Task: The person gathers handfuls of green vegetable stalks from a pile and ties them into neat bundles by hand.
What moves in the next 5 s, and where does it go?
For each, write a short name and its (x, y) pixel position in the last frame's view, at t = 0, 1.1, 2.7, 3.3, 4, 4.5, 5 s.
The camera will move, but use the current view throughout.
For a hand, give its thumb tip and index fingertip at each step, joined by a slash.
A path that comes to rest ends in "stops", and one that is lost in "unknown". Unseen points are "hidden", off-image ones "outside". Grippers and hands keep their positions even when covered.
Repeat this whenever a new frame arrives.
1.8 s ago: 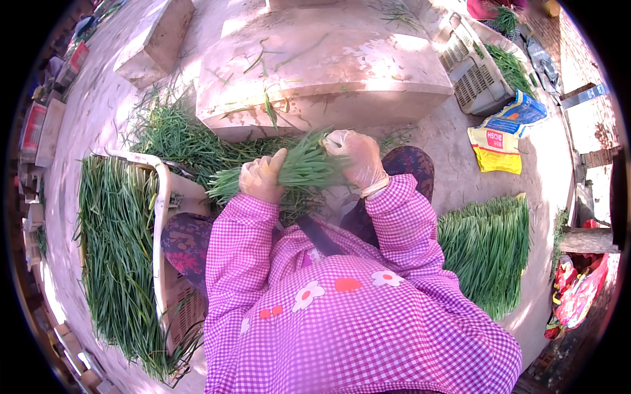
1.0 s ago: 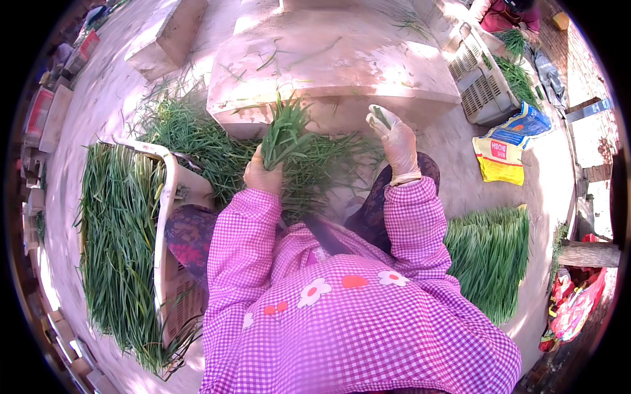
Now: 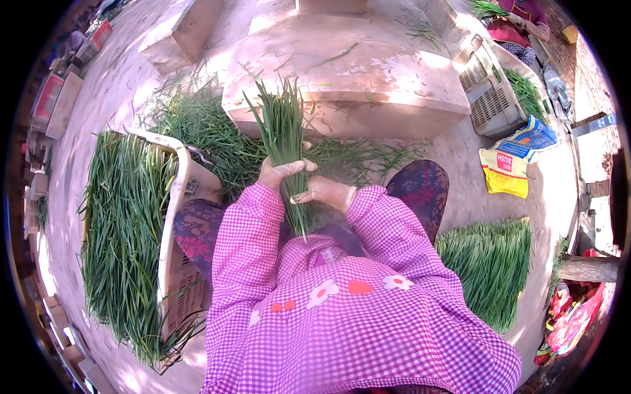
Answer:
trimmed bunch of green stalks: (287, 153) (294, 148) (308, 162) (305, 164) (314, 163) (367, 195) (464, 182)
left hand: (302, 163)/(305, 144) (303, 159)/(295, 151) (295, 165)/(298, 141) (293, 165)/(298, 140) (295, 165)/(303, 145) (365, 204)/(390, 198) (440, 238)/(452, 234)
right hand: (292, 200)/(284, 192) (306, 151)/(313, 149) (348, 165)/(357, 161) (373, 156)/(371, 155) (372, 164)/(369, 154) (371, 151)/(341, 153) (442, 186)/(432, 171)

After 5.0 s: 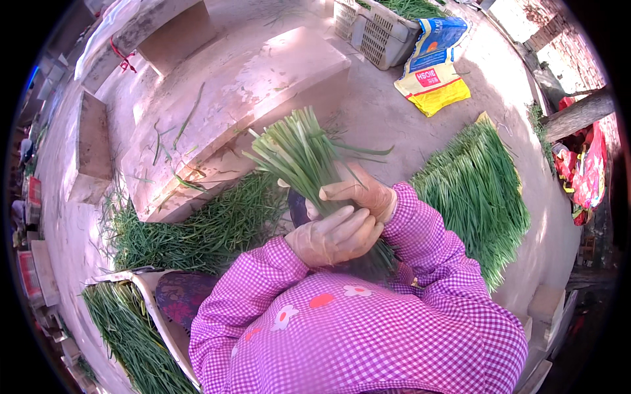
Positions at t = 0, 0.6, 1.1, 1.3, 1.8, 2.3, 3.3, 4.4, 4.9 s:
trimmed bunch of green stalks: (325, 187) (369, 189) (364, 190) (361, 187) (356, 192) (375, 187) (416, 239) stops
few loose green leaves: hidden hidden hidden hidden (334, 137) (193, 120) (276, 143) (193, 185) hidden
left hand: (363, 233)/(374, 223) (375, 160)/(376, 144) (299, 109)/(301, 101) (357, 164)/(373, 149) (351, 141)/(351, 136) (175, 120)/(181, 115) (252, 113)/(254, 106) (192, 183)/(181, 173) (232, 205)/(229, 195)
right hand: (321, 192)/(304, 182) (376, 189)/(373, 152) (381, 191)/(386, 155) (378, 192)/(379, 157) (373, 199)/(372, 161) (392, 194)/(397, 159) (418, 169)/(435, 139) (496, 171)/(504, 163) (411, 183)/(408, 183)

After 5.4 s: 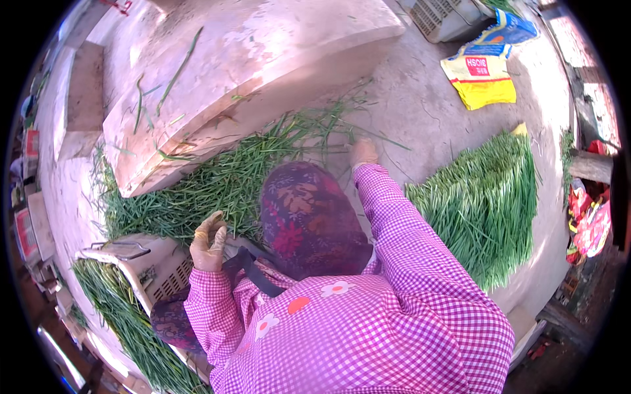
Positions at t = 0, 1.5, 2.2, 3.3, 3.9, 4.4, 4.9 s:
bunch of green stalks with yellowed leaves: hidden hidden (194, 373) (173, 382) (108, 358) (139, 185) (189, 75)
left hand: (223, 228)/(217, 212) (222, 387)/(224, 390) outside/(199, 391) (180, 390)/outside unknown
right hand: (344, 148)/(354, 146) (174, 365)/(152, 365) (210, 376)/(185, 380) (176, 375)/(158, 372) (122, 367)/(91, 350) (141, 204)/(122, 177) (173, 87)/(175, 49)

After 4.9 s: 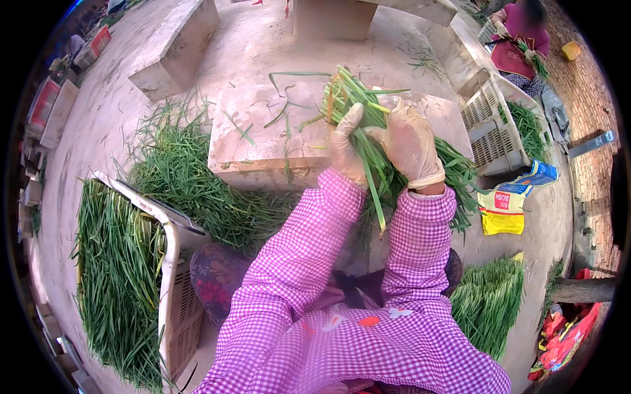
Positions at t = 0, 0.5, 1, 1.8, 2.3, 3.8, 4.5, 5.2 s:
bunch of green stalks with yellowed leaves: (380, 133) (364, 74) (341, 106) (369, 101) (360, 117) stops
left hand: (359, 106)/(366, 94) (347, 67)/(340, 39) (351, 162)/(365, 134) (381, 151)/(361, 120) (140, 308)/(115, 284) (133, 365)/(115, 353) (159, 362)/(139, 351) (152, 357)/(112, 338)
right hand: (365, 132)/(382, 108) (357, 81)/(358, 47) (368, 151)/(366, 129) (393, 133)/(398, 127) (262, 168)/(260, 147) (174, 312)/(162, 306) (181, 309)/(167, 305) (180, 308)/(168, 305)

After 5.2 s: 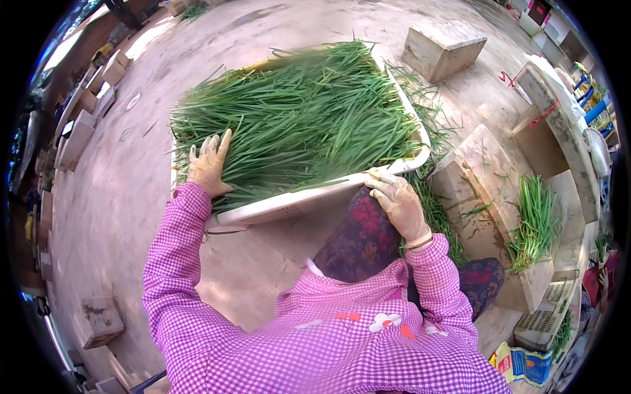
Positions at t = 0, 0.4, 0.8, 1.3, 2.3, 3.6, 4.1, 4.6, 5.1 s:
handful of green stalks: hidden (242, 161) (232, 147) (159, 136) (510, 155) (544, 261) (547, 249) stops
large handful of green stalks: hidden hidden hidden hidden hidden hidden hidden (238, 107) (249, 140)
left hand: (235, 186)/(238, 130) (228, 188)/(238, 146) (219, 185)/(213, 150) (171, 159)/(169, 140) (484, 195)/(507, 139) (470, 217)/(477, 199) (217, 138)/(232, 86) (224, 128)/(237, 98) (233, 158)/(237, 140)
right hand: (376, 195)/(371, 183) (375, 196)/(369, 183) (377, 195)/(370, 183) (295, 203)/(286, 182) (506, 159)/(496, 144) (559, 268)/(559, 266) (463, 215)/(459, 204) (441, 222)/(437, 213) (434, 219)/(429, 209)

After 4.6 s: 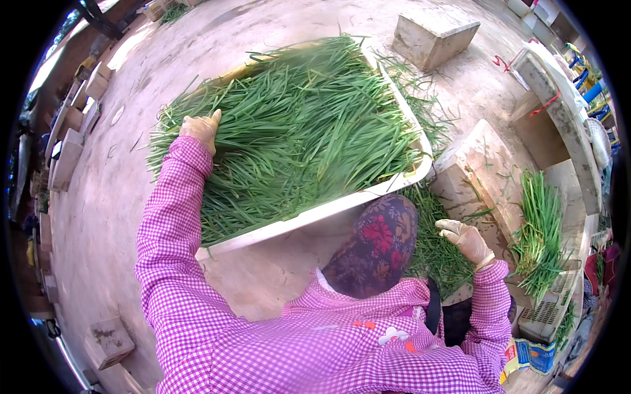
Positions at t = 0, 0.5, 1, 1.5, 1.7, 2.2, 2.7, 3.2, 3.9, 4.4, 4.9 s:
large handful of green stalks: (219, 120) (234, 156) (126, 128) (187, 173) (231, 187) (355, 116) (557, 220) (535, 206) (528, 208) (531, 200) (534, 211)
left hand: (206, 147)/(215, 113) (219, 181)/(220, 160) (138, 148)/(127, 135) (176, 174)/(190, 160) (214, 182)/(230, 173) (355, 142)/(370, 129) (522, 256)/(544, 212) (458, 252)/(461, 242) (360, 234)/(368, 218) (232, 198)/(221, 172) (374, 175)/(372, 117)
right hand: (444, 234)/(439, 223) (436, 232)/(430, 220) (439, 205)/(426, 193) (257, 220)/(253, 174) (263, 212)/(252, 164) (338, 196)/(359, 126) (548, 225)/(545, 209) (527, 215)/(543, 207) (487, 186)/(494, 180) (554, 212)/(559, 212) (511, 211)/(521, 199)

